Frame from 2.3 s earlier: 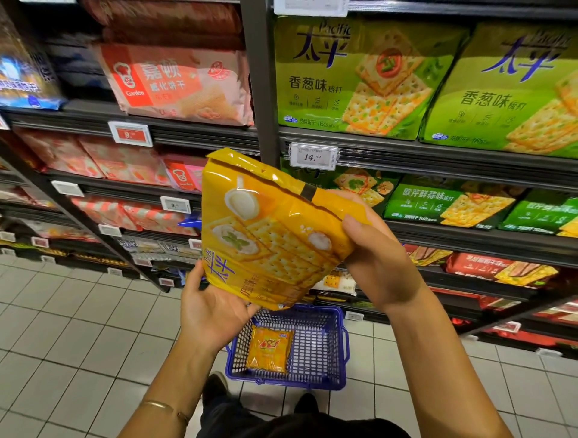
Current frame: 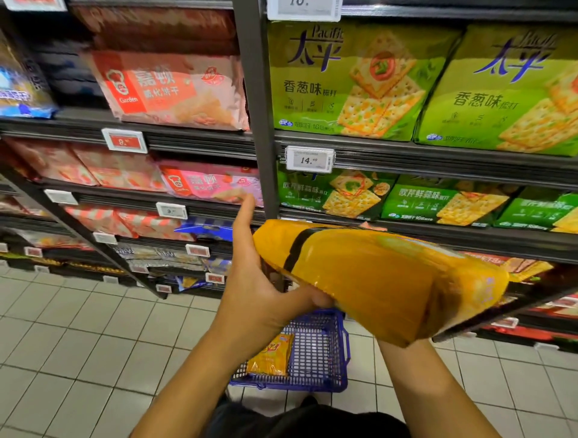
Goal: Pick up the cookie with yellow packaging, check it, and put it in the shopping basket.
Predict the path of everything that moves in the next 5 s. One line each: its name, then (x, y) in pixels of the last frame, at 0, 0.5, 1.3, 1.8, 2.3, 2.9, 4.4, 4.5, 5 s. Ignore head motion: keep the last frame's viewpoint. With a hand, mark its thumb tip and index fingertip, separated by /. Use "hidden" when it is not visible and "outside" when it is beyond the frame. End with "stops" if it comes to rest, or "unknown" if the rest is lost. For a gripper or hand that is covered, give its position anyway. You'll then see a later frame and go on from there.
yellow Pacific cracker pack: (379, 275) (324, 208) (243, 333) (285, 345) (293, 357) stops
yellow Pacific cracker pack: hidden hidden hidden hidden hidden hidden outside outside (369, 166)
left hand: (331, 303)/(259, 197) (220, 248)/(234, 243) (190, 334)/(204, 336) (262, 341)/(261, 339) (260, 340)/(258, 341) (253, 269)/(265, 263) outside outside (288, 183)/(284, 169)

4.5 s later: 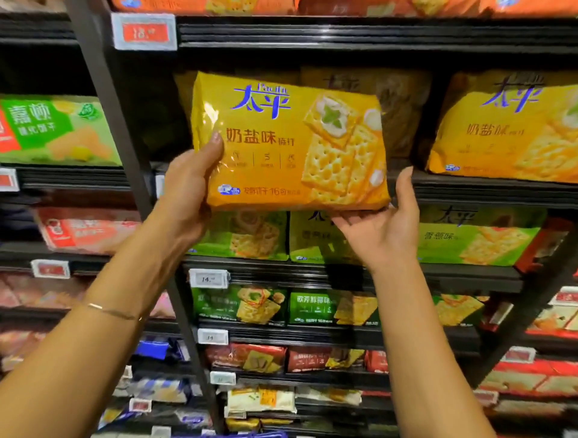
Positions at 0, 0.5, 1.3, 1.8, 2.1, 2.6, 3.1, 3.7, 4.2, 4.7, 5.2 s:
yellow Pacific cracker pack: (291, 144) (203, 297) outside outside (173, 425) (134, 248) (66, 24) outside outside outside outside
left hand: (219, 137)/(237, 146) (117, 321)/(154, 298) (126, 434)/(159, 419) outside/(139, 430) (91, 400)/(126, 387) (11, 221)/(55, 211) outside outside (40, 40)/(75, 27) outside/(61, 26) outside
right hand: (395, 169)/(359, 175) (292, 315)/(289, 291) (276, 417)/(269, 418) (277, 429)/(258, 425) (265, 388)/(246, 380) (253, 217)/(222, 216) (239, 36)/(226, 52) (16, 150)/outside (96, 71)/(163, 28) outside (179, 10)/outside

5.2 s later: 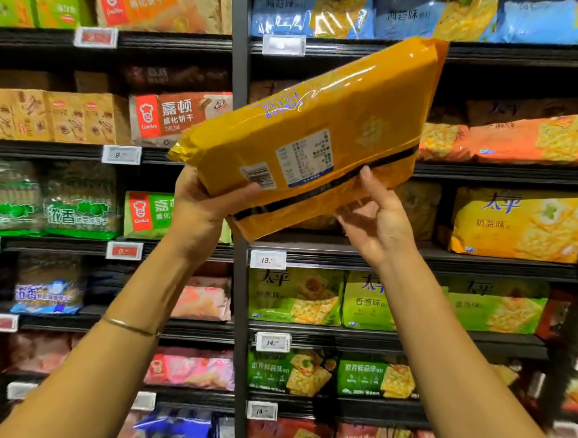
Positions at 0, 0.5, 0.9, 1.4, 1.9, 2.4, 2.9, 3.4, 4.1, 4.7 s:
yellow Pacific cracker pack: (312, 140) (323, 155) (389, 146) (366, 167) (317, 144) (328, 124) (318, 76) (314, 48) (309, 78) (258, 143)
left hand: (258, 182)/(243, 156) (274, 186)/(248, 141) (349, 221)/(335, 155) (276, 148)/(249, 153) (249, 153)/(250, 144) (243, 149)/(244, 136) (220, 125)/(220, 107) (205, 90)/(210, 77) (335, 184)/(257, 114) (247, 121)/(258, 127)
right hand: (351, 175)/(349, 164) (305, 217)/(390, 182) (294, 253)/(305, 239) (382, 227)/(349, 190) (415, 169)/(374, 161) (391, 188)/(387, 156) (383, 142)/(390, 102) (383, 128)/(392, 85) (300, 176)/(299, 166) (295, 180)/(300, 142)

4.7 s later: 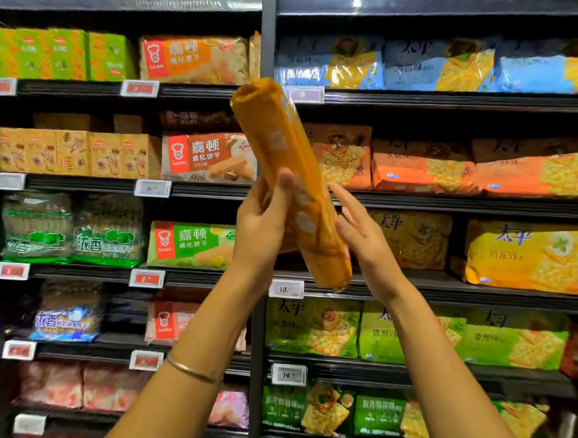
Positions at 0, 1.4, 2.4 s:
yellow Pacific cracker pack: (294, 185) (295, 162) (319, 157)
left hand: (289, 169)/(291, 170) (230, 138)/(262, 136) (224, 151)/(249, 134)
right hand: (329, 219)/(328, 183) (373, 166)/(357, 163) (408, 149)/(393, 134)

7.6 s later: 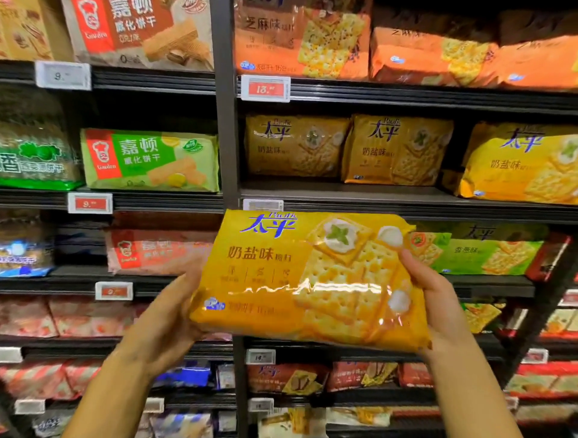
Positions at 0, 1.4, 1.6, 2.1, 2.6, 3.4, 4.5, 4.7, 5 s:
yellow Pacific cracker pack: (312, 278) (392, 163) (391, 163) (383, 163) (382, 162) (398, 164) stops
yellow Pacific cracker pack: (528, 164) (528, 164) (528, 164) (528, 164) (528, 164) (532, 164) (527, 176) (515, 216) (485, 288)
left hand: (196, 274)/(237, 259) (369, 167)/(351, 150) (367, 167)/(349, 151) (368, 164)/(339, 148) (379, 174)/(348, 158) (504, 166)/(488, 140) (512, 181)/(495, 141) (502, 218)/(460, 184) (444, 290)/(411, 268)
right hand: (392, 251)/(363, 250) (459, 155)/(462, 142) (456, 161)/(468, 147) (484, 177)/(482, 168) (528, 187)/(525, 180) (567, 178)/outside outside/(568, 174) outside/(545, 206) (543, 259)/(515, 264)

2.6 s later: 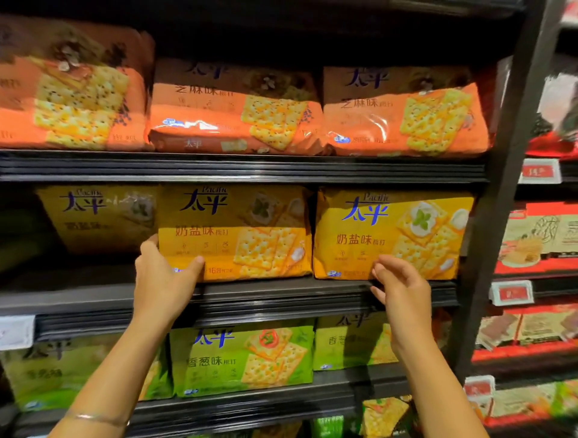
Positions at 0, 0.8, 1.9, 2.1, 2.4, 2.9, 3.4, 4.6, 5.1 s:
yellow Pacific cracker pack: (391, 235) (391, 232) (362, 262) (346, 322) (324, 433) outside outside outside outside
left hand: (202, 258)/(163, 239) (349, 242)/(328, 210) (314, 285)/(276, 232) (290, 352)/(231, 299) outside/(191, 427) outside outside unknown
right hand: (378, 268)/(377, 258) (425, 251)/(446, 228) (437, 267)/(418, 251) (448, 303)/(396, 295) (399, 373)/(369, 381) outside outside outside outside

